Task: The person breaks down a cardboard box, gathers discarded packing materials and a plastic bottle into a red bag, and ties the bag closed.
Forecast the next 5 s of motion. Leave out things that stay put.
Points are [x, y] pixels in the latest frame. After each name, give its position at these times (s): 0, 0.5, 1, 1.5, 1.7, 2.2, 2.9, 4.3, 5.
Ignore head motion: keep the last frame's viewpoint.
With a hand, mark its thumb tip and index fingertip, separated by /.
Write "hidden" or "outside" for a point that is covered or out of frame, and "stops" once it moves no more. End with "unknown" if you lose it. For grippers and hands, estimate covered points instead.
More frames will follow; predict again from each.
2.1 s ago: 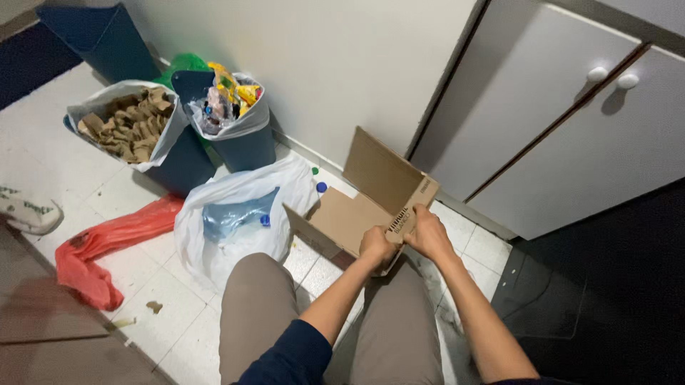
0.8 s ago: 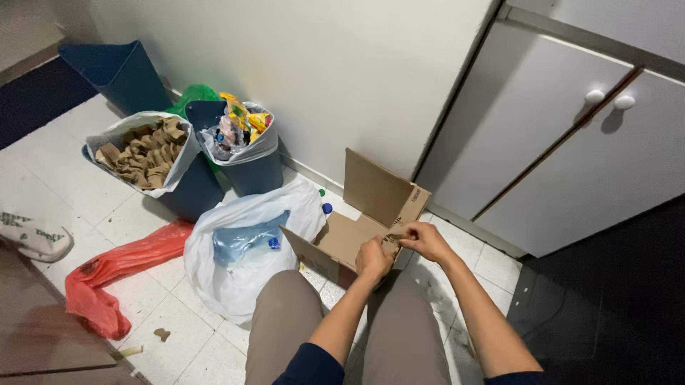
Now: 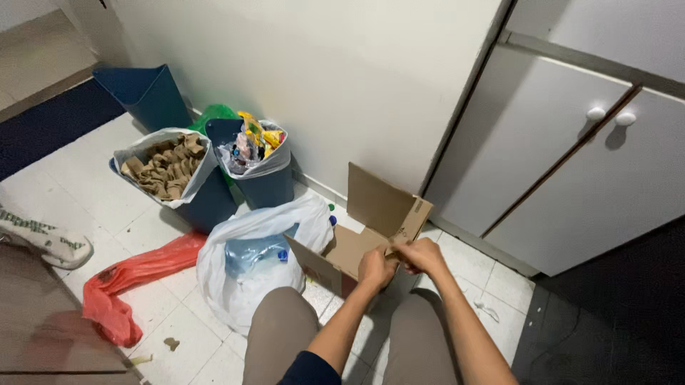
brown cardboard box: [362, 233] [354, 239] [352, 228] [403, 205] [418, 234] [408, 273] [415, 266] [374, 259] [365, 245]
strip of brown packing tape: [396, 248] [401, 264] [394, 248] [353, 204] [350, 232] [333, 256] [344, 244] [485, 303] [418, 258]
left hand: [392, 263]/[387, 252] [376, 252]/[375, 262] [381, 261]/[375, 226] [346, 219]/[339, 219] [350, 247]/[343, 249] [332, 266]/[322, 262] [338, 243]/[334, 255] [308, 236]/[301, 249] [334, 243]/[329, 236]
right hand: [389, 245]/[402, 260] [407, 260]/[407, 264] [396, 237]/[391, 240] [356, 189]/[371, 208] [354, 220]/[359, 232] [333, 244]/[334, 255] [341, 234]/[343, 243] [533, 315]/[534, 331] [454, 250]/[452, 246]

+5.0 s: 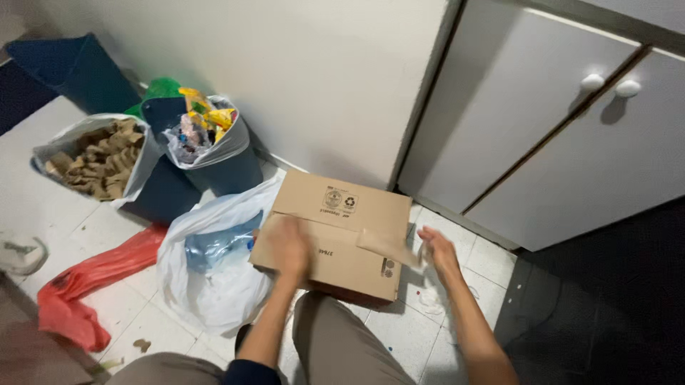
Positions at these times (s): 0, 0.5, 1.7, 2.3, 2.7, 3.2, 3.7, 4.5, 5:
brown cardboard box: [334, 235] [335, 237] [342, 234] [340, 238] [342, 236] [348, 250] [367, 239] [343, 234] [340, 229]
strip of brown packing tape: [390, 248] [449, 244] [425, 243] [431, 249] [435, 256] [447, 238] [403, 220] [375, 234] [389, 231]
left hand: [300, 236]/[294, 228] [344, 250]/[338, 231] [375, 262]/[378, 240] [370, 257]/[370, 240] [364, 243]/[365, 239] [346, 317]/[351, 307] [268, 313]/[283, 302] [311, 234]/[298, 239] [301, 226]/[277, 230]
right hand: [427, 239]/[426, 233] [481, 264]/[499, 260] [402, 256]/[407, 245] [439, 256]/[441, 265] [446, 255]/[445, 260] [460, 233]/[456, 229] [412, 204]/[403, 201] [402, 234]/[409, 238] [372, 249]/[372, 233]

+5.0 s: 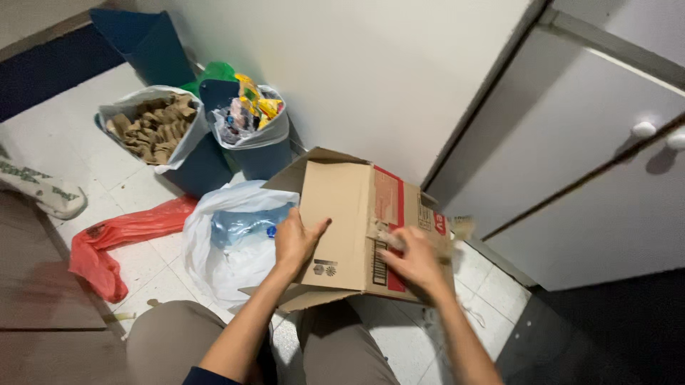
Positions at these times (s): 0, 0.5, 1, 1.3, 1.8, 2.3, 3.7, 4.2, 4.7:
brown cardboard box: [362, 230] [346, 221] [349, 223] [351, 225] [348, 245] [398, 257] [409, 247] [374, 278] [383, 299]
strip of brown packing tape: [412, 240] [494, 267] [484, 246] [471, 253] [441, 267] [396, 288] stops
left hand: [326, 220]/[302, 220] [290, 213]/[262, 215] [294, 216]/[272, 215] [297, 216]/[283, 208] [419, 279]/[396, 212] [362, 281]/[354, 280] [378, 288]/[382, 241] [357, 315]/[370, 290] [354, 370]/[349, 370]
right hand: [388, 255]/[391, 240] [496, 270]/[490, 282] [491, 244]/[482, 244] [440, 237]/[462, 235] [407, 216]/[409, 194] [483, 235]/[485, 239] [478, 251]/[486, 247] [446, 280]/[448, 278] [433, 301]/[430, 295]

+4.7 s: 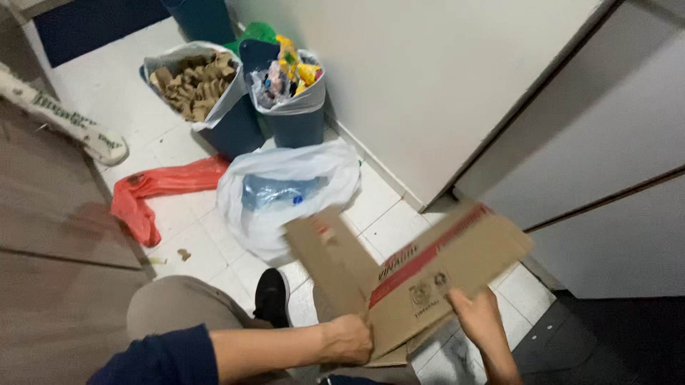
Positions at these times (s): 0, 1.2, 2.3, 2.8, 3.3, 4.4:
brown cardboard box: [401, 280] [383, 241] [399, 192] [385, 166] [380, 191] [392, 192]
left hand: [363, 343]/[359, 342] [362, 237]/[356, 227] [349, 222]/[362, 184] [386, 235]/[372, 172] [393, 231]/[375, 187] [370, 154]/[375, 149]
right hand: [453, 290]/[450, 284] [424, 285]/[428, 249] [410, 189]/[410, 190] [387, 175]/[399, 160] [381, 213]/[383, 191] [413, 197]/[420, 186]

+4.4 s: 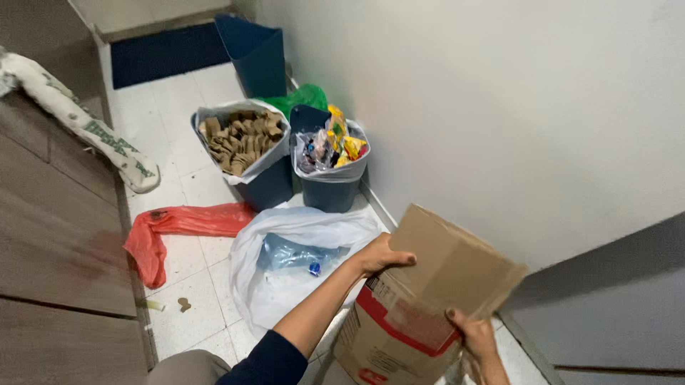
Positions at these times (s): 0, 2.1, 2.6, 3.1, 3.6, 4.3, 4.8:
brown cardboard box: [428, 299] hidden hidden [403, 217] [361, 159] [367, 176] [377, 182]
blue bin with white liner and brown paper packing: [246, 150] [229, 134] [226, 135] [165, 152] [148, 157] [67, 141] [67, 141]
red plastic bag: [174, 222] [174, 222] [174, 222] [174, 222] [174, 222] [174, 222] [188, 241]
left hand: [413, 261]/[417, 250] [244, 165]/[247, 176] [259, 175]/[269, 179] [254, 213]/[261, 219] [188, 168]/[188, 174] [165, 192]/[173, 199] [215, 248]/[214, 250]

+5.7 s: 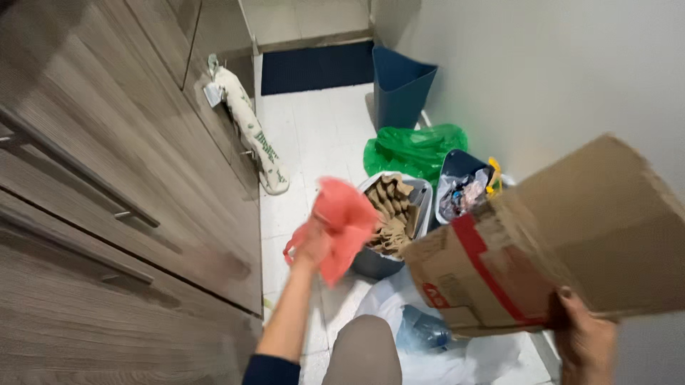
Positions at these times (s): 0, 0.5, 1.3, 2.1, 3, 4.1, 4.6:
brown cardboard box: [541, 246] [563, 276] [597, 307] [549, 266] [401, 244] [444, 265] [471, 247]
red plastic bag: [337, 228] [353, 246] [402, 193] [231, 164] [306, 195] [318, 220] [350, 199]
left hand: [334, 217]/[332, 197] [398, 230]/[390, 202] [331, 189]/[307, 168] [215, 219]/[210, 226] [391, 183]/[394, 177] [328, 149]/[326, 151] [378, 151]/[373, 159]
right hand: [564, 293]/[564, 292] [593, 316]/[601, 340] [622, 335]/[575, 352] [592, 311]/[579, 302] [437, 215]/[428, 200] [436, 233]/[438, 229] [469, 221]/[485, 221]

